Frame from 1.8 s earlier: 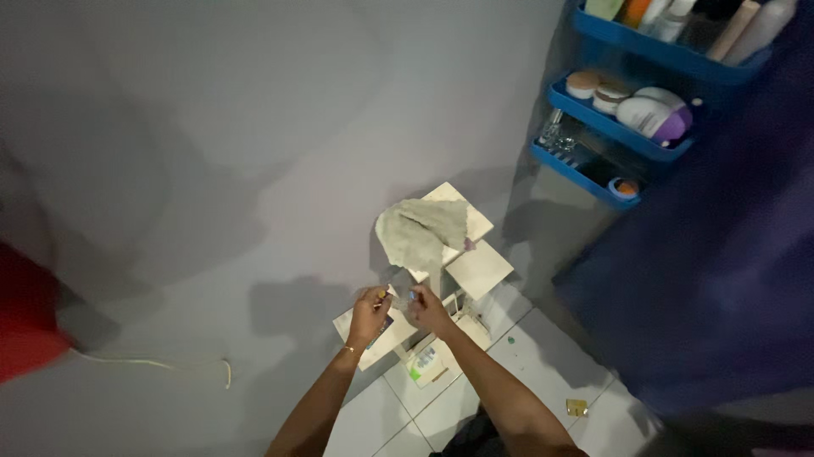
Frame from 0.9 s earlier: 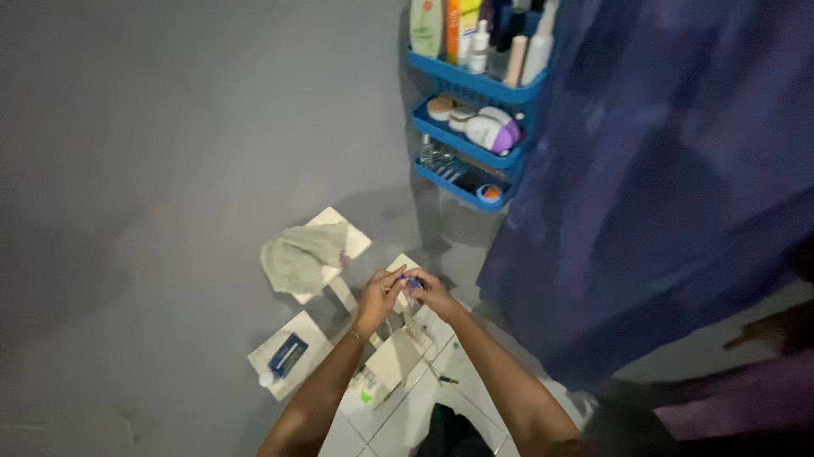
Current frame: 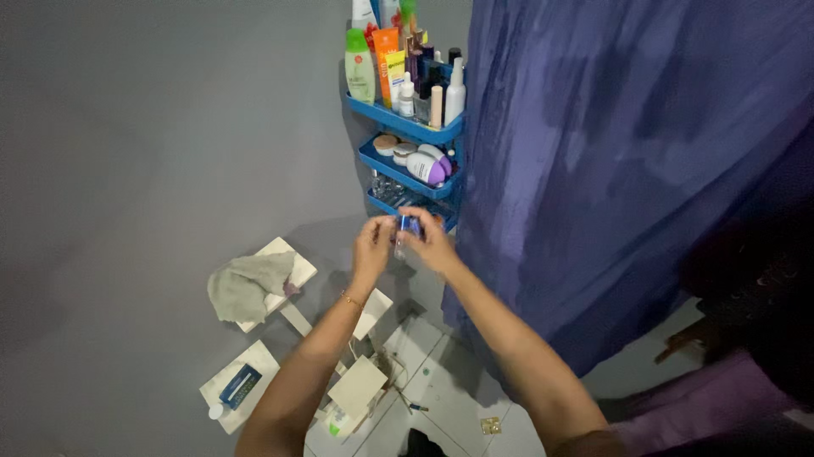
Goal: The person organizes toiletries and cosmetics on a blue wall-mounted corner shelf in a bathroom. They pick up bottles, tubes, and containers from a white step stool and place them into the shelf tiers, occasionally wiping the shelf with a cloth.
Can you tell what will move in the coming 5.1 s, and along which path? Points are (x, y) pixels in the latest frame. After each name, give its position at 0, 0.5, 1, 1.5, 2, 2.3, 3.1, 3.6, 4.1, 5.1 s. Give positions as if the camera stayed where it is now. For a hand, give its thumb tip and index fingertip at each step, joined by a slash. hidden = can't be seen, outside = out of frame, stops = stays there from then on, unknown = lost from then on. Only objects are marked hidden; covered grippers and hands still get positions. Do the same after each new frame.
grey-green cloth: (247, 286) (247, 286) (247, 286) (246, 320) (272, 221) (275, 157) (305, 119) (362, 121) (333, 84) (402, 88)
clear bottle with blue and yellow cap: (402, 232) (403, 194) (293, 191) (233, 213) (244, 210) (283, 190) (340, 143) (351, 119) (341, 94) (386, 94)
small purple tube with silver cap: (415, 226) (417, 190) (345, 233) (330, 225) (315, 217) (329, 158) (362, 128) (404, 115) (373, 131) (436, 111)
left hand: (389, 223)/(392, 221) (405, 213)/(401, 195) (304, 201)/(294, 188) (245, 222)/(238, 211) (250, 219)/(247, 207) (286, 199)/(287, 188) (343, 150)/(348, 143) (347, 135)/(353, 121) (345, 113)/(349, 103) (379, 89)/(391, 91)
right hand: (398, 235)/(401, 211) (400, 195)/(400, 170) (327, 248)/(334, 225) (270, 306)/(259, 284) (307, 219)/(306, 213) (314, 155)/(315, 147) (336, 115)/(330, 105) (383, 93)/(381, 78) (350, 117)/(348, 86) (414, 95)/(415, 65)

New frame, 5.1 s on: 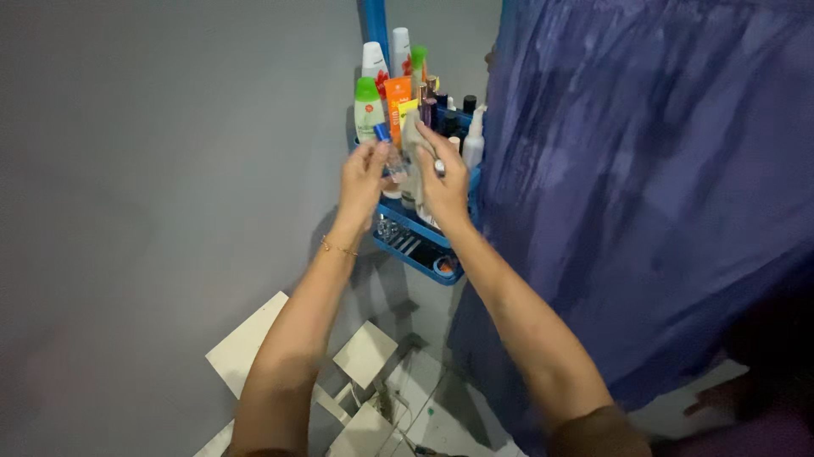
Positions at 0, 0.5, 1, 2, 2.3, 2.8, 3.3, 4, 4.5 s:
grey-green cloth: (412, 150) (411, 156) (446, 194) (499, 172) (494, 181) (493, 189) (459, 239) (430, 191) (407, 199)
clear bottle with blue and yellow cap: (389, 150) (392, 144) (430, 150) (494, 154) (495, 157) (487, 165) stops
small purple tube with silver cap: (439, 166) (432, 188) (480, 178) (517, 173) (515, 183) (524, 185) (475, 203) (403, 184) hidden
left hand: (383, 146)/(393, 147) (387, 144)/(394, 142) (427, 155)/(416, 144) (476, 163)/(463, 151) (474, 168)/(460, 151) (471, 162)/(456, 148) (476, 216)/(483, 194) (393, 184)/(386, 187) (396, 186)/(404, 193)
right hand: (418, 152)/(418, 125) (415, 178)/(414, 146) (453, 169)/(456, 157) (499, 171)/(508, 150) (498, 179)/(505, 159) (493, 180)/(504, 158) (450, 215)/(470, 167) (438, 199)/(439, 179) (407, 205)/(406, 183)

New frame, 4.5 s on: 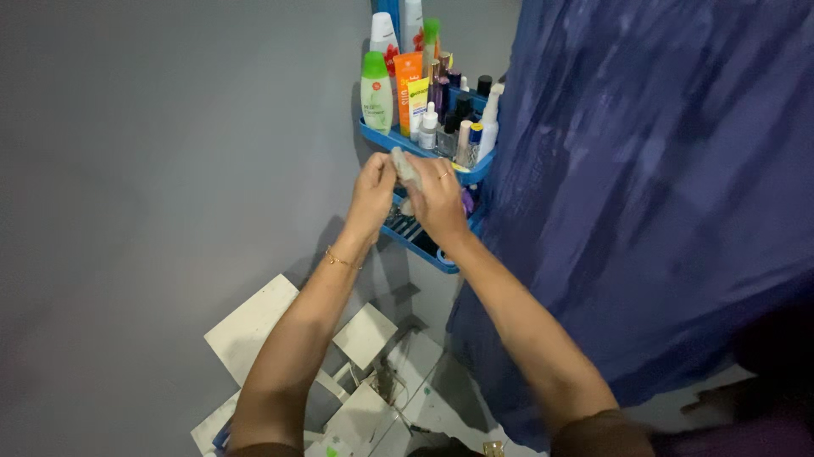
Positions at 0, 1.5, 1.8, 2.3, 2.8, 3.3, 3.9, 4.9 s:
grey-green cloth: (406, 173) (456, 176) (451, 196) (466, 204) (460, 208) (457, 218) (442, 289) (442, 270)
small purple tube with silver cap: hidden (399, 187) (403, 198) (416, 210) (409, 212) (415, 214) hidden hidden
left hand: (395, 158)/(403, 165) (392, 197)/(387, 189) (397, 203)/(395, 195) (406, 212)/(413, 210) (396, 215)/(399, 214) (405, 214)/(405, 211) (423, 277)/(422, 261) (435, 283)/(417, 259)
right hand: (406, 179)/(405, 156) (462, 186)/(451, 166) (456, 205)/(444, 187) (469, 210)/(460, 193) (464, 213)/(455, 197) (463, 227)/(453, 210) (441, 295)/(441, 284) (434, 271)/(439, 258)

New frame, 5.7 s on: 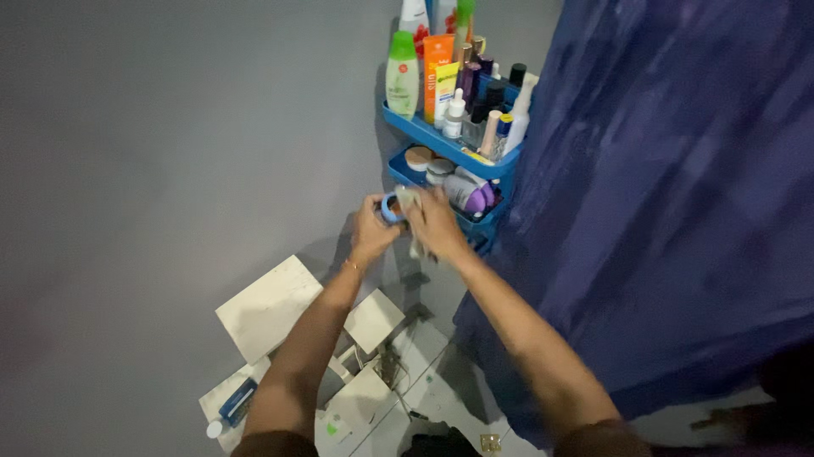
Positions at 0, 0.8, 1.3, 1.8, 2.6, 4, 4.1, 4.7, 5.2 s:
grey-green cloth: (413, 216) (410, 175) (419, 213) (431, 225) (460, 217) (462, 221) (474, 222) (488, 231) (487, 228)
round blue jar with orange label: (393, 208) (396, 195) (399, 185) (390, 176) (409, 153) (425, 150) stops
left hand: (404, 227)/(387, 201) (411, 211)/(391, 183) (410, 204)/(400, 171) (400, 194)/(390, 169) (418, 168)/(400, 146) (420, 168)/(404, 148) (425, 169)/(411, 149) (460, 187)/(444, 184) (470, 179)/(454, 184)
right hand: (409, 209)/(411, 192) (405, 167)/(407, 158) (426, 163)/(408, 165) (421, 192)/(410, 198) (444, 195)/(452, 182) (446, 191)/(449, 178) (459, 187)/(465, 172) (476, 198)/(489, 184) (478, 199)/(491, 182)

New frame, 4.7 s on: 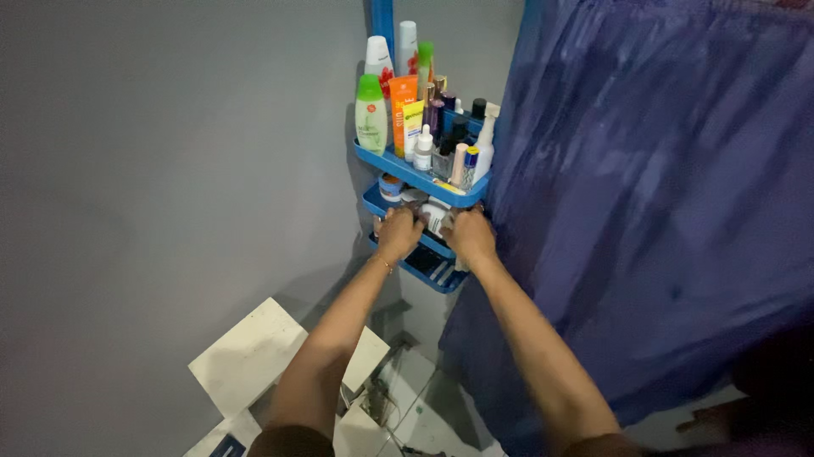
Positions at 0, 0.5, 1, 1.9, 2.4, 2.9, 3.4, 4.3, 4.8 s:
grey-green cloth: (458, 260) (456, 257) (457, 258) (449, 217) (401, 285) (460, 238) (458, 237) (364, 271) (258, 340)
left hand: (426, 220)/(411, 218) (435, 211)/(420, 217) (427, 215)/(413, 208) (423, 226)/(423, 216) (406, 231)/(402, 215) (425, 243)/(422, 220) (446, 272)/(440, 224) (346, 294)/(341, 265) (234, 336)/(229, 316)
right hand: (442, 229)/(453, 215) (445, 229)/(455, 212) (445, 229)/(456, 214) (452, 212)/(453, 207) (406, 279)/(403, 273) (443, 223)/(454, 208) (450, 231)/(466, 211) (360, 268)/(362, 252) (255, 338)/(255, 318)

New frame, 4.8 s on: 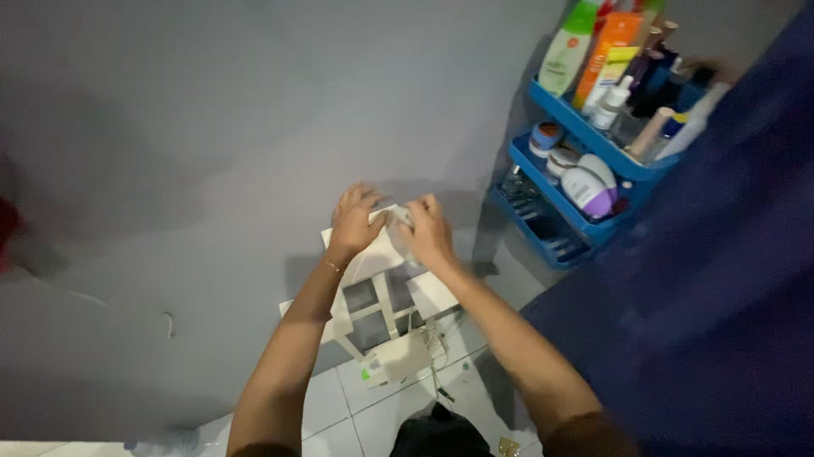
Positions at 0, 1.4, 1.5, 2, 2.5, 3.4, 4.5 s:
grey-green cloth: (403, 226) (291, 301) (298, 306) (335, 315) (334, 317) (399, 303) (545, 254)
flat blue rectangular box: (320, 315) (320, 315) (320, 315) (322, 336) (324, 335) (388, 307) (523, 224)
left hand: (384, 215)/(385, 197) (302, 308)/(298, 289) (311, 320)/(299, 301) (320, 345)/(303, 317) (318, 339)/(312, 327) (379, 315)/(377, 313) (515, 212)/(514, 210)
right hand: (401, 223)/(407, 206) (292, 300)/(292, 289) (301, 305)/(300, 294) (328, 339)/(321, 313) (333, 339)/(329, 320) (404, 305)/(399, 297) (551, 233)/(562, 222)

